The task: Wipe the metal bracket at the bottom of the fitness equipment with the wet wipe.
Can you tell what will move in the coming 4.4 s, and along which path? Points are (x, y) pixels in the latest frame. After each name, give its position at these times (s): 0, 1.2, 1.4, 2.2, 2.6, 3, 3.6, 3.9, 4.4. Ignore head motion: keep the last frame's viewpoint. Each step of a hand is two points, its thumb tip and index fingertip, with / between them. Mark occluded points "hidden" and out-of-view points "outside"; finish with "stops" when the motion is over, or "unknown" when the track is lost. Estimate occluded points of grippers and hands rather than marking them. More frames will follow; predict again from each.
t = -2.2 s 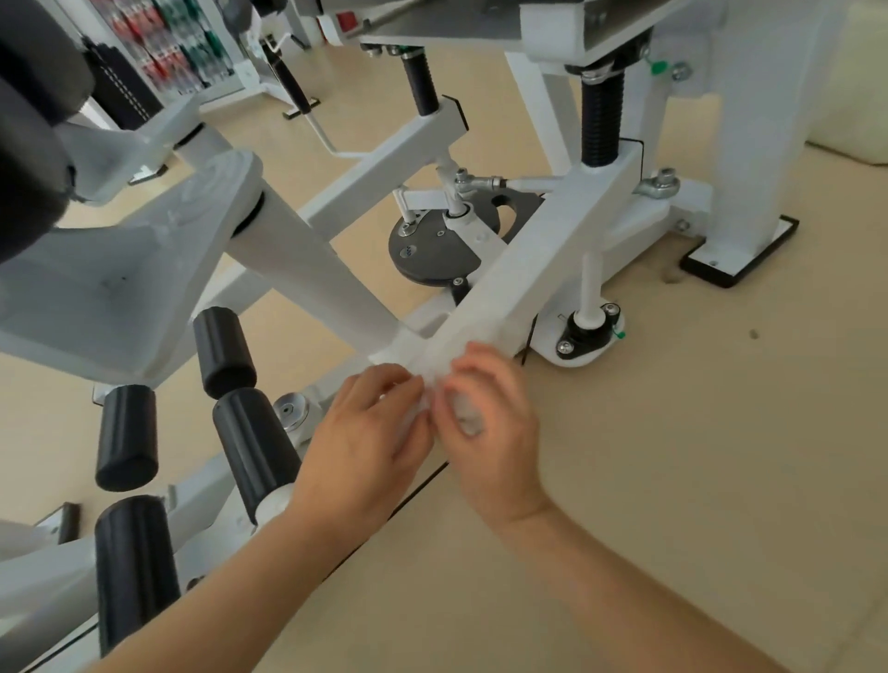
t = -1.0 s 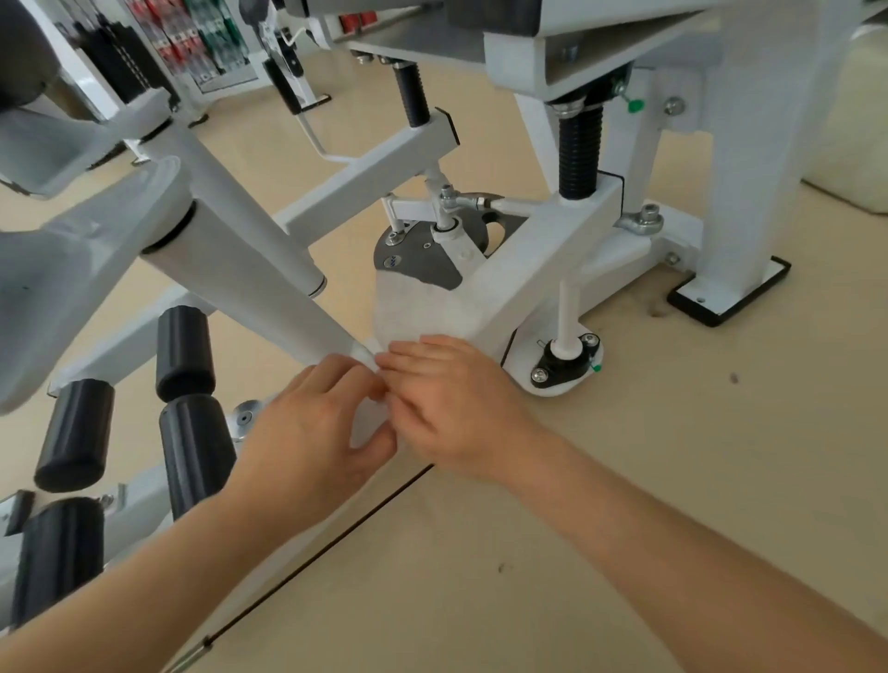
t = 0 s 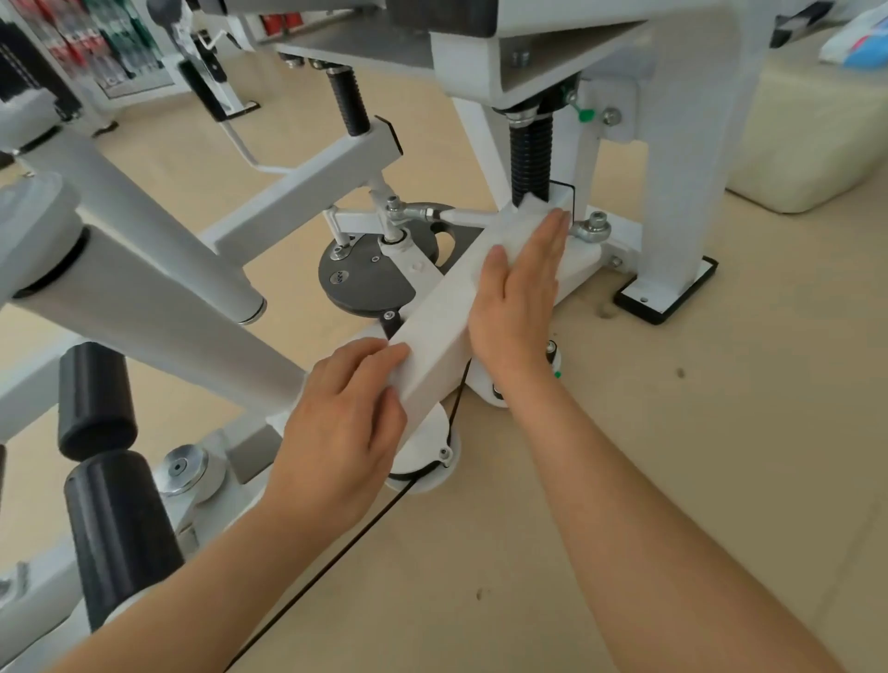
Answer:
white wet wipe: (534, 239) (295, 335) (309, 345) (362, 384) (384, 400) (423, 423) (442, 339) (467, 295) (523, 226)
left hand: (386, 387)/(398, 347) (178, 480)/(242, 460) (84, 420)/(131, 329) (150, 401)/(213, 318) (323, 461)/(329, 389) (381, 434)/(395, 349) (388, 405)/(421, 338) (396, 387)/(430, 306) (426, 363)/(456, 297)
right hand: (501, 248)/(553, 216) (294, 372)/(284, 385) unknown

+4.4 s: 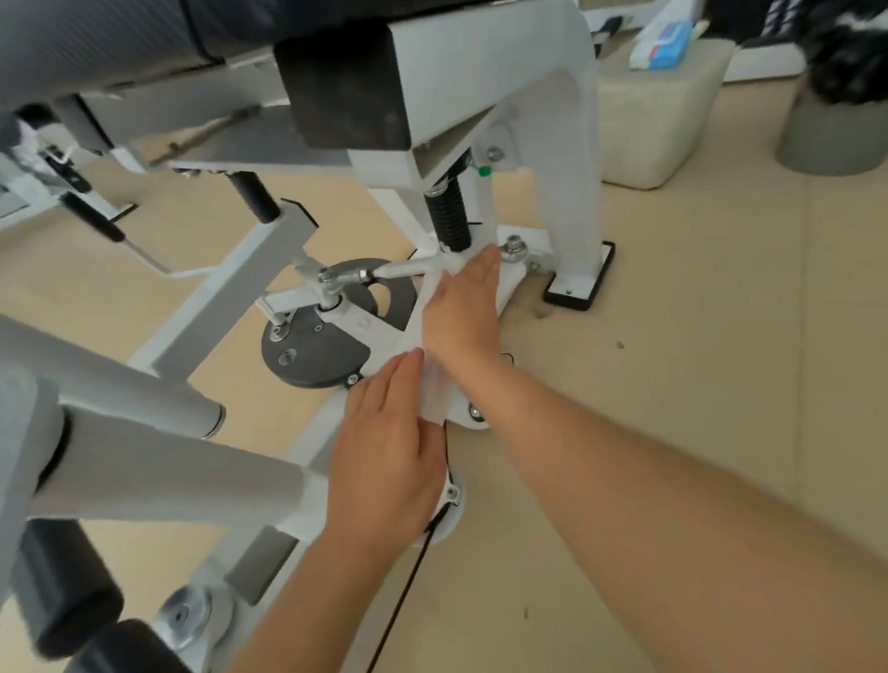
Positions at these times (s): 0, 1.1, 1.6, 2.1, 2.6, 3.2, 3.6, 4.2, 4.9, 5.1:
white wet wipe: (455, 271) (444, 478) hidden hidden hidden hidden (467, 488) (446, 488) (471, 284) (478, 251)
left hand: (414, 421)/(420, 352) (444, 601)/(448, 507) (415, 573)/(419, 519) (418, 591)/(408, 511) (414, 577)/(413, 488) (463, 486)/(437, 443) (410, 518)/(394, 499) (459, 525)/(455, 534) (442, 355)/(450, 347) (442, 329)/(457, 301)
right hand: (445, 290)/(494, 258) (457, 492)/(437, 466) (401, 504)/(399, 438) (426, 586)/(402, 534) (431, 558)/(417, 493) (469, 474)/(432, 457) (473, 485)/(444, 463) (444, 474)/(445, 493) (480, 305)/(471, 283) (457, 257)/(484, 243)

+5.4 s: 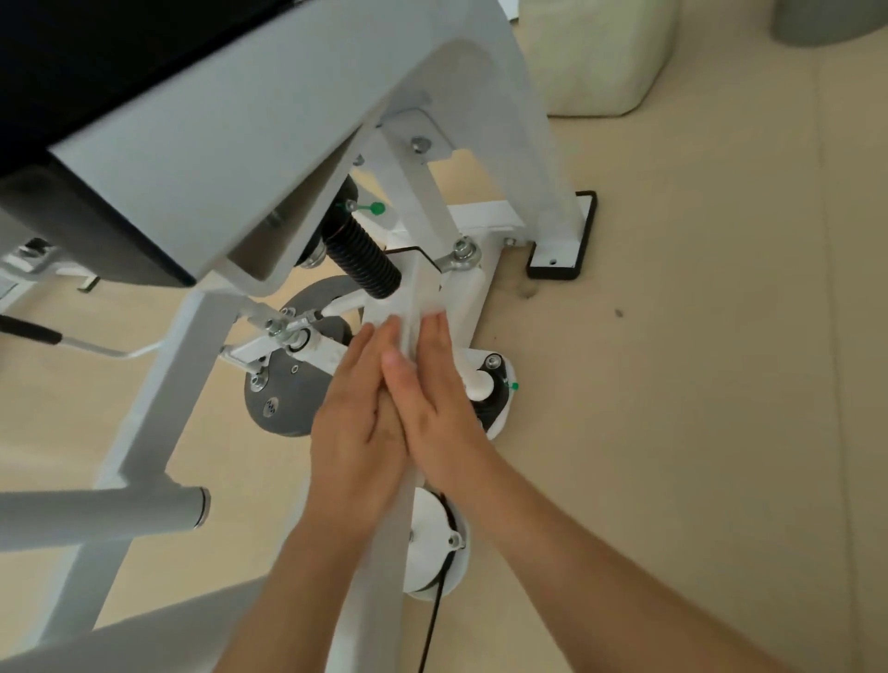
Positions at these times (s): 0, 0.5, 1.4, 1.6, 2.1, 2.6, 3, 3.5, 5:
white wet wipe: (413, 303) (431, 315) (476, 327) (469, 334) (477, 347) (485, 358) (490, 378) (496, 405) (519, 380)
left hand: (386, 375)/(400, 318) (410, 369)/(431, 338) (459, 349)/(451, 373) (471, 364)/(450, 371) (462, 384)/(465, 360) (509, 411)/(510, 388) (502, 411)/(494, 374) (483, 393)/(483, 391) (512, 413)/(512, 385)
right hand: (384, 346)/(427, 305) (456, 326)/(443, 298) (470, 354)/(460, 340) (462, 358)/(453, 362) (460, 382)/(458, 371) (494, 355)/(494, 368) (496, 365)/(488, 372) (506, 395)/(492, 382) (528, 371)/(517, 372)

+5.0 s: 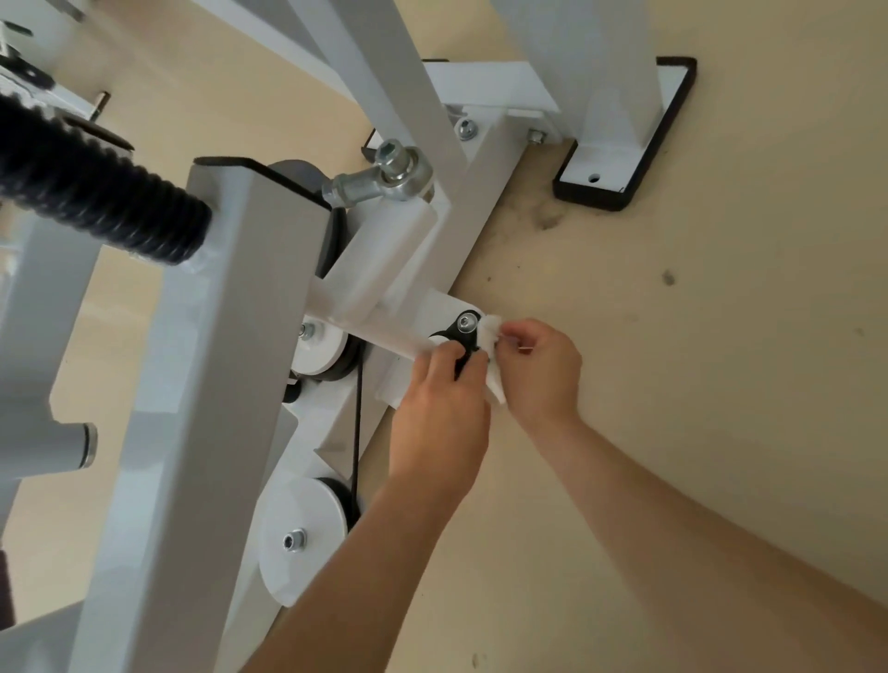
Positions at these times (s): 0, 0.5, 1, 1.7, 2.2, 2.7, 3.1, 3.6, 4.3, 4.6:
white wet wipe: (491, 354) (441, 306) (434, 323) (389, 267) (329, 291) (380, 302) (439, 315) (611, 220) outside outside
left hand: (467, 403)/(476, 364) (444, 416)/(452, 393) (422, 412)/(438, 377) (304, 356)/(345, 376) (265, 370)/(307, 349) (292, 369)/(321, 340) (412, 327)/(400, 270) (514, 142)/(568, 234) outside outside
right hand: (507, 344)/(492, 342) (457, 290)/(450, 297) (447, 338)/(443, 346) (371, 343)/(368, 279) (355, 254)/(354, 245) (370, 346)/(350, 359) (460, 256)/(446, 227) (698, 97)/(631, 109) outside outside

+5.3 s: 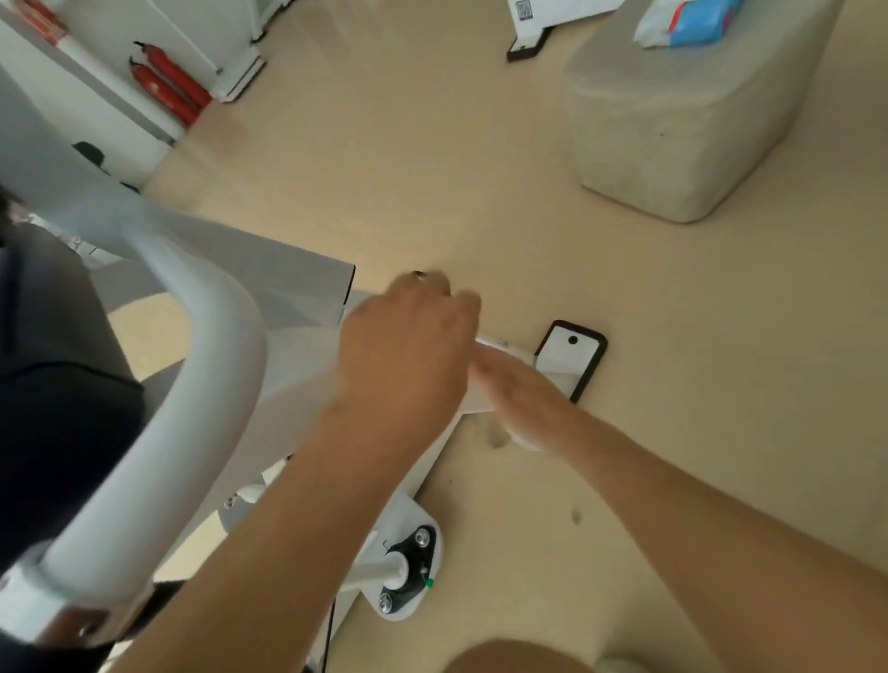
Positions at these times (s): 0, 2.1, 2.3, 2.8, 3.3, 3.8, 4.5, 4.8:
white wet wipe: (497, 389) hidden (545, 406) (550, 391) (554, 378) (516, 335) (463, 308) (416, 298)
left hand: (431, 335)/(460, 307) (452, 331)/(465, 320) (470, 336)/(477, 322) (516, 366)/(510, 344) (530, 365)/(517, 357) (526, 343)/(512, 338) (479, 311)/(474, 312) (415, 303)/(400, 294)
right hand: (456, 350)/(444, 349) (455, 365)/(432, 366) (477, 368)/(471, 370) (510, 375)/(510, 363) (565, 358)/(558, 346) (520, 344)/(511, 339) (483, 323)/(461, 319) (482, 323)/(462, 312)

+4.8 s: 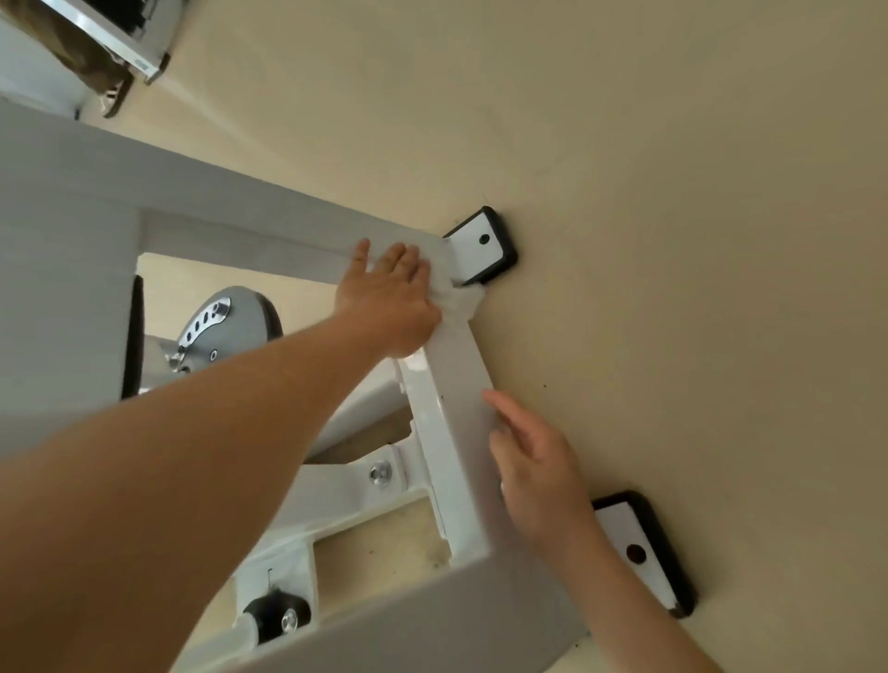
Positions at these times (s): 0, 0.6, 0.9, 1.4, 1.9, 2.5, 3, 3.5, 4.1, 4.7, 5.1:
white wet wipe: (444, 284) (449, 288) (457, 263) (456, 243) (400, 285) (538, 485) (631, 553) (538, 530) outside hidden outside
left hand: (433, 301)/(427, 259) (438, 309)/(446, 271) (464, 278)/(448, 242) (454, 271)/(450, 233) (410, 325)/(423, 273) (549, 575)/(551, 491) (669, 607)/(635, 513) (551, 639)/(561, 535) outside unknown
right hand: (500, 429)/(484, 382) (487, 448)/(484, 405) (452, 445)/(481, 386) (450, 438)/(484, 382) (545, 457)/(535, 422) (683, 523)/(647, 498) (624, 497)/(611, 512) (545, 613)/(495, 540) outside/(244, 647) unknown

